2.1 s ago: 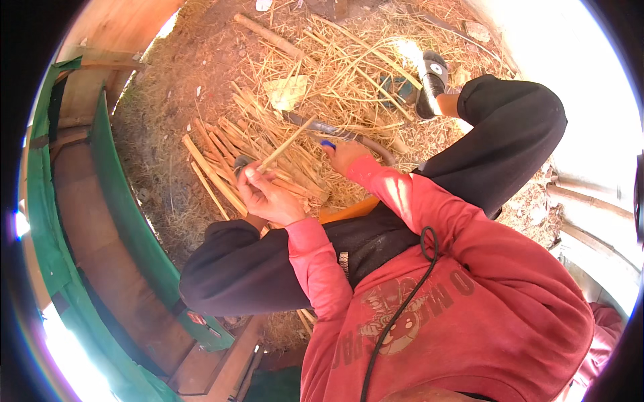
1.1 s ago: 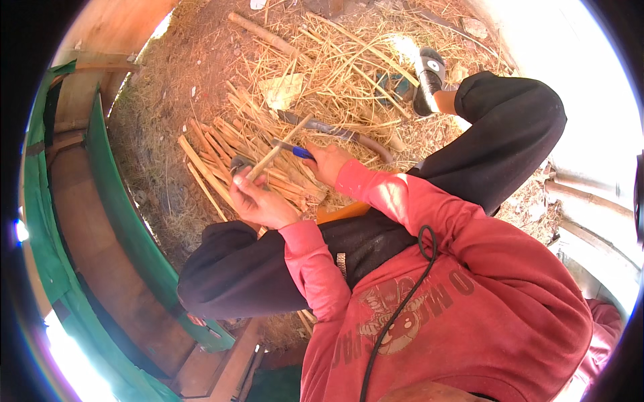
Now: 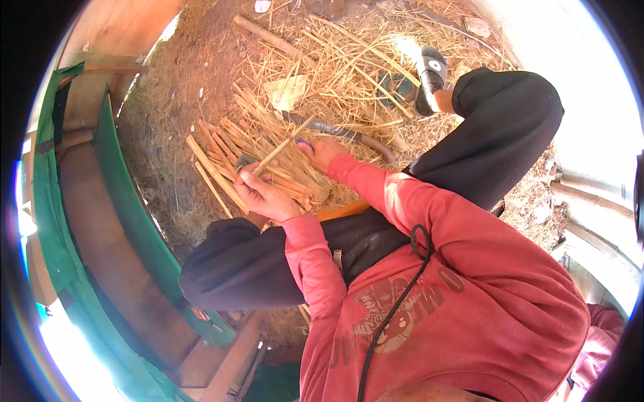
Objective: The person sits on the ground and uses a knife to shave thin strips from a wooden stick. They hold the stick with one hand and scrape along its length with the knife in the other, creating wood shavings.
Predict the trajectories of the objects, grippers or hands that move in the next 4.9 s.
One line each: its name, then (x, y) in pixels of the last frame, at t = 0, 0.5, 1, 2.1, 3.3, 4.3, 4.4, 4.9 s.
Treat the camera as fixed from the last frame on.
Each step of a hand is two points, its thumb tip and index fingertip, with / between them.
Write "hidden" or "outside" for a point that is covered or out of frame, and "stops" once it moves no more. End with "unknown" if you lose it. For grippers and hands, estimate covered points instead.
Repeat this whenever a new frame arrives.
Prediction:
long pale wooden stick: (281, 148) (281, 148) (203, 224) (247, 93) (222, 134) (210, 104) (211, 95) (222, 114)
blue-handled knife: (302, 143) (294, 141) (283, 139) (273, 131) outside (240, 113) (244, 105) (273, 37)
left hand: (243, 174)/(254, 169) (239, 177)/(246, 169) (147, 311)/(155, 287) (290, 174)/(284, 170) (261, 224)/(259, 210) (258, 178)/(254, 182) (261, 176)/(255, 181) (259, 186)/(267, 182)
right hand: (300, 145)/(312, 149) (337, 138)/(346, 140) (284, 149)/(290, 144) (279, 136)/(289, 109) outside/(311, 4) (254, 119)/(262, 99) (258, 110)/(267, 90) (280, 47)/(301, 47)

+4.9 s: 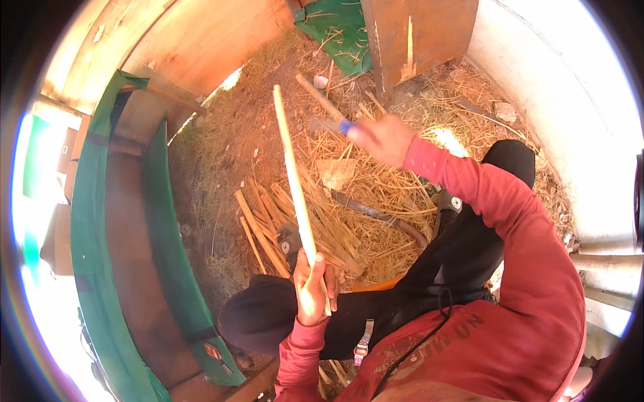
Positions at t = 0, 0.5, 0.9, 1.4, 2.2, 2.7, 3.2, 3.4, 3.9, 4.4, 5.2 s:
long pale wooden stick: (295, 187) (329, 181) (342, 180) (324, 187) (325, 191) (366, 188) (320, 199) (319, 199) (333, 195) (328, 193) (325, 196)
blue-handled knife: (342, 127) (338, 140) (405, 63) (336, 207) (338, 198) (402, 66) (340, 215) (341, 179) (338, 201) (385, 69) (384, 79)
left hand: (317, 253)/(324, 252) (346, 283)/(341, 261) (347, 286)/(342, 269) (350, 262)/(337, 261) (344, 279)/(338, 265) (354, 290)/(352, 279) (333, 289)/(331, 268) (340, 288)/(336, 266) (344, 285)/(342, 262) (341, 282)/(340, 253) (351, 267)/(339, 265)
right hand: (348, 138)/(363, 139) (346, 151)/(362, 147) (402, 55)/(412, 76) (349, 212)/(360, 197) (349, 201)/(360, 188) (398, 67)/(413, 83) (349, 221)/(362, 210) (347, 188)/(366, 182) (350, 209)/(358, 199) (387, 74)/(403, 93) (388, 82)/(394, 104)

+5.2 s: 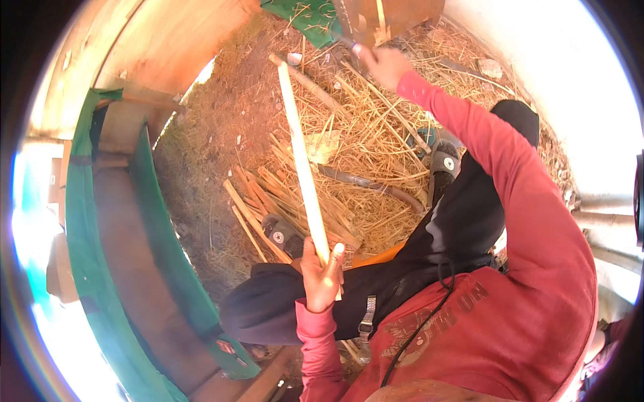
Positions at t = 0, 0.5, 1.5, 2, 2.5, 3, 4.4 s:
long pale wooden stick: (305, 174) (308, 176) (329, 180) (309, 179) (323, 183) (305, 172) (309, 172)
blue-handled knife: (352, 45) (322, 176) (329, 95) (326, 109) (336, 86) (327, 193) (339, 58)
left hand: (342, 245)/(330, 244) (338, 252)/(329, 242) (344, 271)/(341, 254) (332, 271)/(330, 250) (339, 268)/(338, 248) (348, 249)/(331, 242) (339, 263)/(333, 247)
right hand: (355, 47)/(367, 70) (335, 181)/(343, 164) (332, 100)/(360, 109) (328, 116)/(352, 127) (333, 88)/(365, 104) (340, 199)/(354, 180) (340, 63)/(362, 81)

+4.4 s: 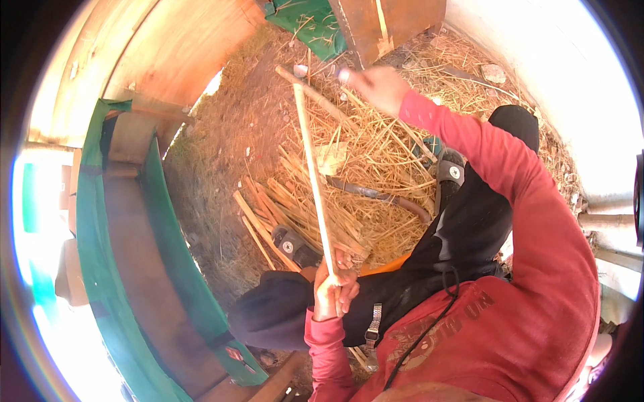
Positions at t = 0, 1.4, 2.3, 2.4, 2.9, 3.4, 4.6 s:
long pale wooden stick: (315, 187) (320, 195) (349, 204) (342, 209) (325, 213) (337, 223) (334, 215)
blue-handled knife: (341, 73) (327, 142) (347, 72) (350, 49) (336, 219) (340, 107) (346, 216)
left hand: (345, 274)/(340, 259) (351, 261)/(351, 260) (355, 285)/(373, 283) (349, 291)/(369, 287) (364, 293)/(359, 279) (372, 313)/(366, 299) (366, 297)/(362, 284)
right hand: (342, 79)/(365, 95) (339, 141)/(361, 138) (346, 84)/(371, 100) (349, 65)/(372, 86) (346, 225)/(369, 206) (342, 111)/(376, 123) (357, 220)/(361, 201)

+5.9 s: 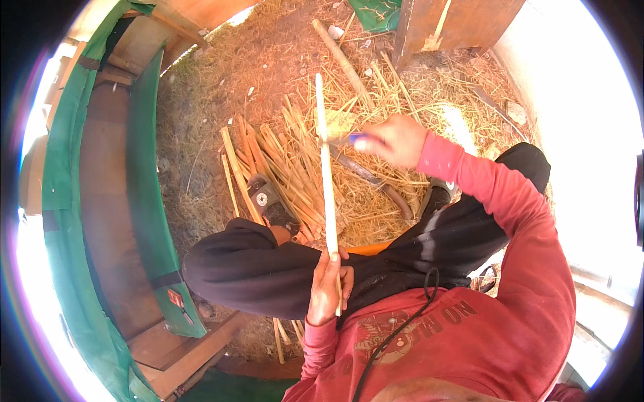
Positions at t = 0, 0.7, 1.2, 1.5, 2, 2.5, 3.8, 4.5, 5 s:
long pale wooden stick: (328, 187) (357, 182) (330, 182) (333, 188) (348, 195) (339, 190) (360, 204) (331, 193) (336, 201)
blue-handled knife: (351, 139) (384, 75) (344, 185) (345, 181) (415, 54) (345, 186) (398, 74) (352, 176) (351, 143)
left hand: (342, 257)/(346, 257) (360, 261)/(362, 259) (350, 275)/(344, 262) (353, 275)/(348, 260) (360, 296)/(353, 282) (354, 287)/(347, 271) (352, 317)/(348, 304) (354, 299)/(344, 289) (345, 304)/(341, 289)
right hand: (362, 143)/(371, 137) (385, 81)/(399, 87) (356, 189)/(370, 180) (356, 189)/(376, 177) (406, 56)/(423, 77) (355, 196)/(370, 183) (389, 80)/(410, 101) (358, 173)/(371, 160) (361, 147)/(378, 147)

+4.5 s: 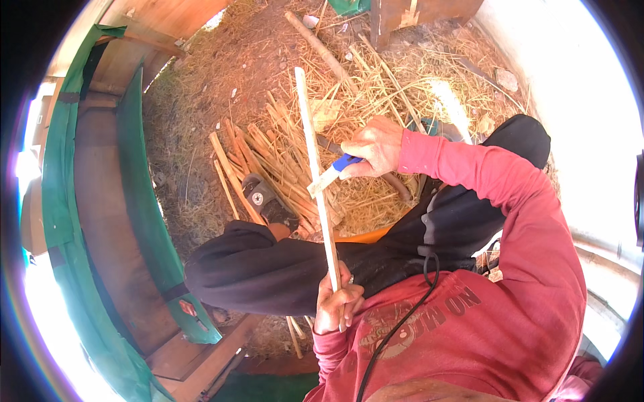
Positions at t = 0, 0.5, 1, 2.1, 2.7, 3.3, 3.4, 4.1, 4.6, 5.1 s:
long pale wooden stick: (318, 189) (324, 196) (337, 191) (309, 193) (315, 185) (331, 191) (331, 196) (295, 198) (328, 188) (318, 196)
blue-handled knife: (337, 168) (329, 135) (364, 45) (338, 92) (327, 133) (331, 128) (330, 130) (381, 29) (334, 98) (393, 16)
left hand: (354, 293)/(343, 284) (347, 299)/(341, 284) (356, 306)/(349, 295) (357, 277)/(346, 279) (362, 281)/(349, 281) (352, 298)/(343, 286) (355, 300)/(346, 289) (339, 292)/(331, 288) (359, 290)/(347, 292) (352, 301)/(342, 296)
right hand: (342, 165)/(354, 149) (339, 138)/(359, 135) (361, 49)/(384, 75) (344, 96)/(361, 101) (336, 125)/(352, 114) (338, 135)/(355, 131) (338, 139)/(356, 131) (379, 32)/(402, 51) (343, 107)/(348, 101) (386, 18)/(401, 38)

